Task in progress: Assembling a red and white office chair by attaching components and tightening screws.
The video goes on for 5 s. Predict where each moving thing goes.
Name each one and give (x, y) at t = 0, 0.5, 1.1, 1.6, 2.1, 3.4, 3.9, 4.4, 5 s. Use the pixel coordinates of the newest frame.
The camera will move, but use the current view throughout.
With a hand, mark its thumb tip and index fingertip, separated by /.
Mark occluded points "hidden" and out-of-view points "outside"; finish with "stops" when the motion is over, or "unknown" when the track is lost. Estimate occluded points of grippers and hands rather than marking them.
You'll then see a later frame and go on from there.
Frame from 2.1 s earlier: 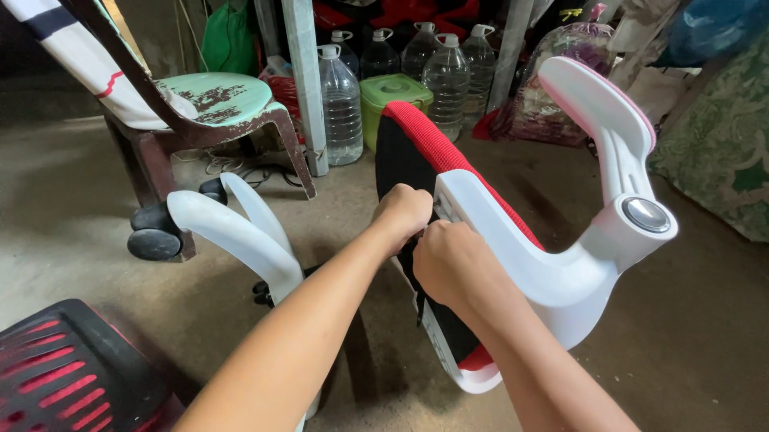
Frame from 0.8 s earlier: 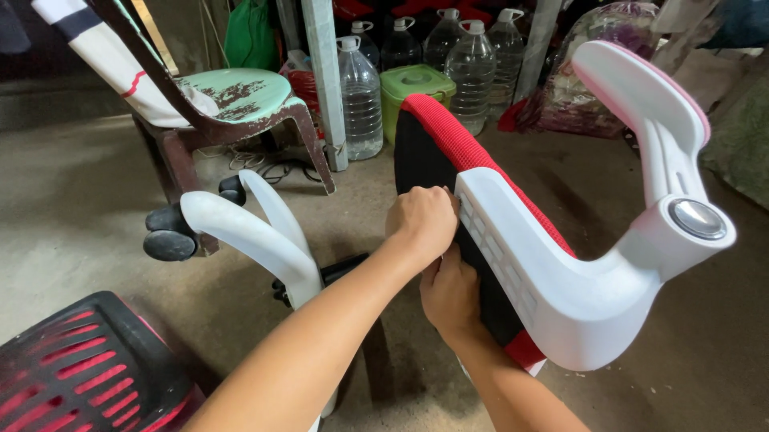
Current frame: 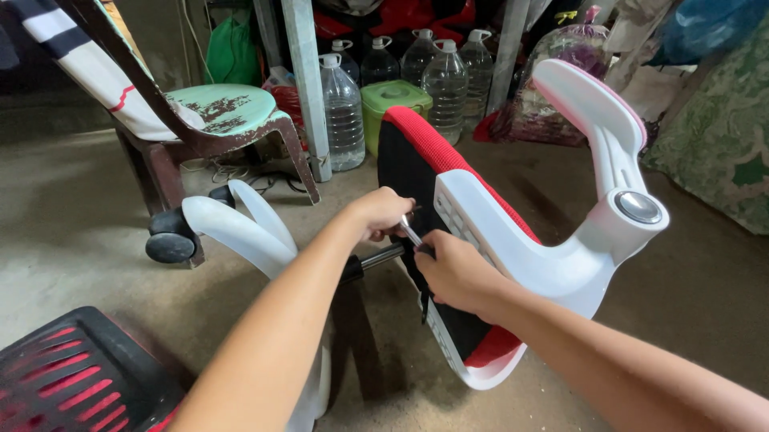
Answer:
ratchet wrench with black and red handle: (416, 239) (403, 244) (397, 248) (436, 258) (431, 248) (446, 295) (455, 289) (455, 283) (458, 278)
left hand: (414, 200)/(407, 222) (411, 213)/(402, 232) (397, 221)/(395, 236) (402, 232)/(395, 231) (398, 221)/(396, 216) (338, 165)/(375, 241) (363, 179)/(381, 254) (365, 179)/(382, 255) (377, 187)/(388, 257)
right hand: (418, 256)/(418, 254) (393, 257)/(403, 258) (393, 242)/(403, 264) (428, 215)/(423, 242) (422, 204)/(417, 236) (413, 214)/(382, 296) (418, 230)/(397, 281) (418, 229)/(406, 275) (424, 224)/(427, 264)

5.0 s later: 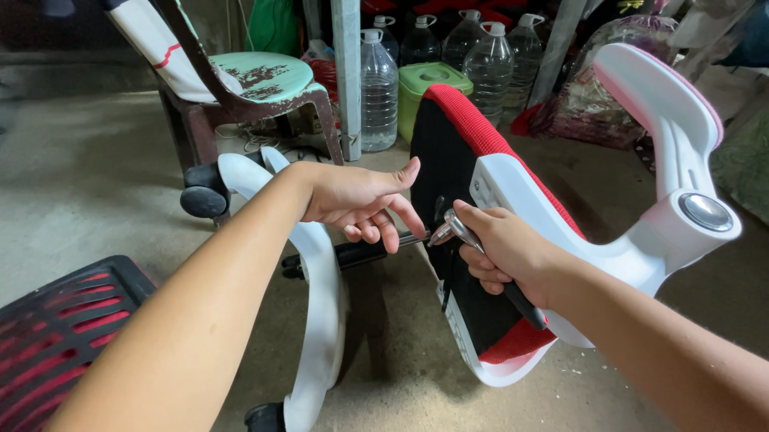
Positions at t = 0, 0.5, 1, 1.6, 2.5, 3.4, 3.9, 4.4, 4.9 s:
ratchet wrench with black and red handle: (490, 264) (476, 259) (486, 269) (425, 271) (413, 285) hidden hidden hidden hidden
left hand: (416, 160)/(417, 236) (425, 215)/(415, 233) (443, 233)/(422, 240) (423, 212)/(414, 226) (410, 219)/(401, 238) (210, 305)/(178, 337) (177, 314)/(150, 343) (269, 292)/(242, 321) (403, 218)/(388, 230)
right hand: (460, 204)/(459, 246) (450, 207)/(441, 237) (457, 201)/(436, 204) (440, 216)/(429, 212) (412, 227)/(419, 213) unknown

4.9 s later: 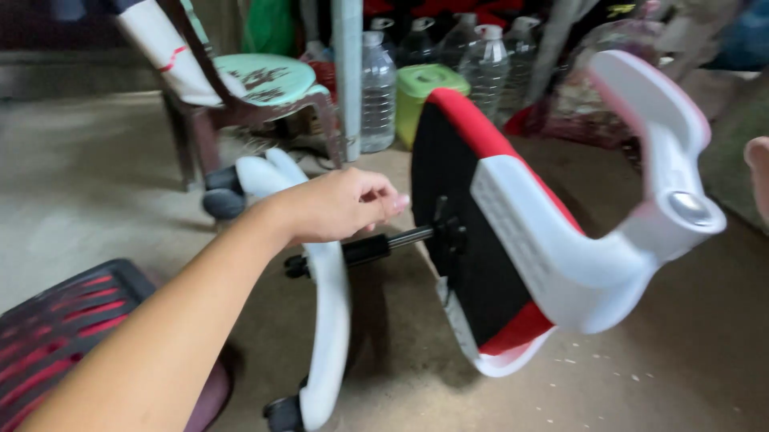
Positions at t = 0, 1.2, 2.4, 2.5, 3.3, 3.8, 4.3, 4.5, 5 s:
red and white office chair: (481, 222) (482, 229) (453, 198) (446, 187) (428, 178) (408, 191) (410, 200) (443, 191) (475, 184)
left hand: (409, 209)/(393, 221) (668, 248)/(614, 207) (541, 242)/(515, 139) (518, 227)/(491, 130) (544, 243)/(505, 206) (483, 243)/(446, 216) (397, 245)/(379, 218) (364, 243)/(357, 216) (325, 172)/(339, 163)

